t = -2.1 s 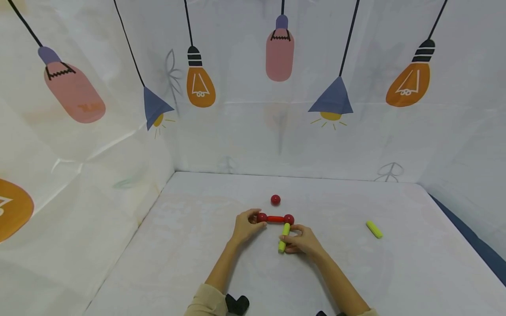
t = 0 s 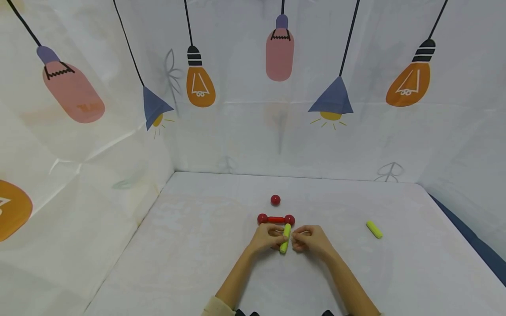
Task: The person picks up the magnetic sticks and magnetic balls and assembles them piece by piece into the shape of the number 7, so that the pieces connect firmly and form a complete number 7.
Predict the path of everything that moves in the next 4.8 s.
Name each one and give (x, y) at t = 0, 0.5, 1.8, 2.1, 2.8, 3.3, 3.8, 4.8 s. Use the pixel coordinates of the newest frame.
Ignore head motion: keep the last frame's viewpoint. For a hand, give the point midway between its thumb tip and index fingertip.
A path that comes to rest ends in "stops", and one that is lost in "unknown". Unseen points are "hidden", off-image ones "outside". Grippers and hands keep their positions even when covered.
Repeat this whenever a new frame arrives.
red magnetic ball: (275, 200) (275, 200) (275, 200) (276, 200) (287, 199) (286, 202) (292, 204) (306, 227)
right hand: (295, 237) (299, 211) (275, 200) (275, 201) (287, 199) (286, 203) (291, 204) (305, 229)

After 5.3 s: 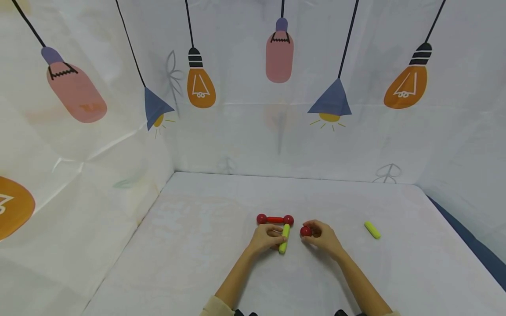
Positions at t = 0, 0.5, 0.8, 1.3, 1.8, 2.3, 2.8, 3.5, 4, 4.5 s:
short yellow magnetic stick: (372, 230) (372, 230) (372, 230) (372, 230) (372, 230) (374, 228) (375, 227) (363, 231) (354, 240) (335, 250)
right hand: (305, 235) (305, 235) (312, 232) (357, 222) (379, 224) (378, 229) (379, 228) (369, 232) (358, 241) (338, 251)

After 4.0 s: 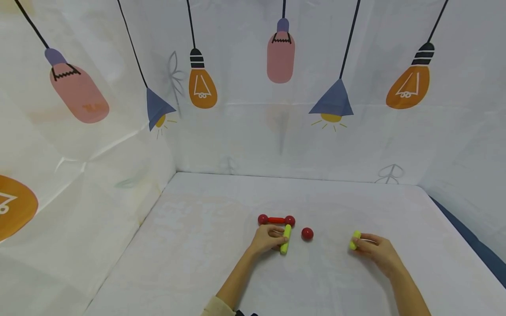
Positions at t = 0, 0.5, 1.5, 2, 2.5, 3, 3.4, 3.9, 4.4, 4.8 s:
short yellow magnetic stick: (355, 241) (336, 251) (295, 260) (287, 263) (280, 263) (280, 264) (281, 263) (281, 263) (279, 260) (280, 259)
right hand: (359, 241) (340, 252) (297, 261) (288, 262) (283, 264) (287, 259) (315, 237) (311, 231) (307, 234) (307, 239)

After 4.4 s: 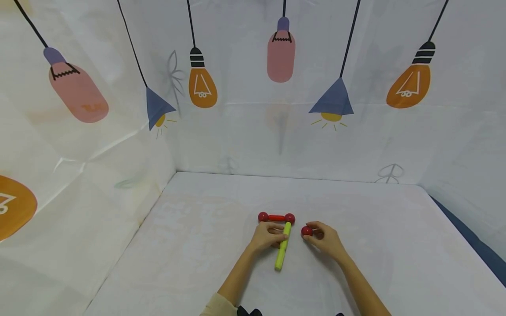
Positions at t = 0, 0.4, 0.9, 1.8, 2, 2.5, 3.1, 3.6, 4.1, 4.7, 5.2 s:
red magnetic ball: (307, 232) (306, 237) (302, 252) (294, 284) (292, 289) (287, 291) (282, 290) (277, 285) (274, 280) (275, 276) (277, 274)
right hand: (308, 234) (307, 239) (302, 254) (292, 287) (289, 293) (286, 295) (279, 292) (274, 288) (271, 283) (272, 280) (274, 277)

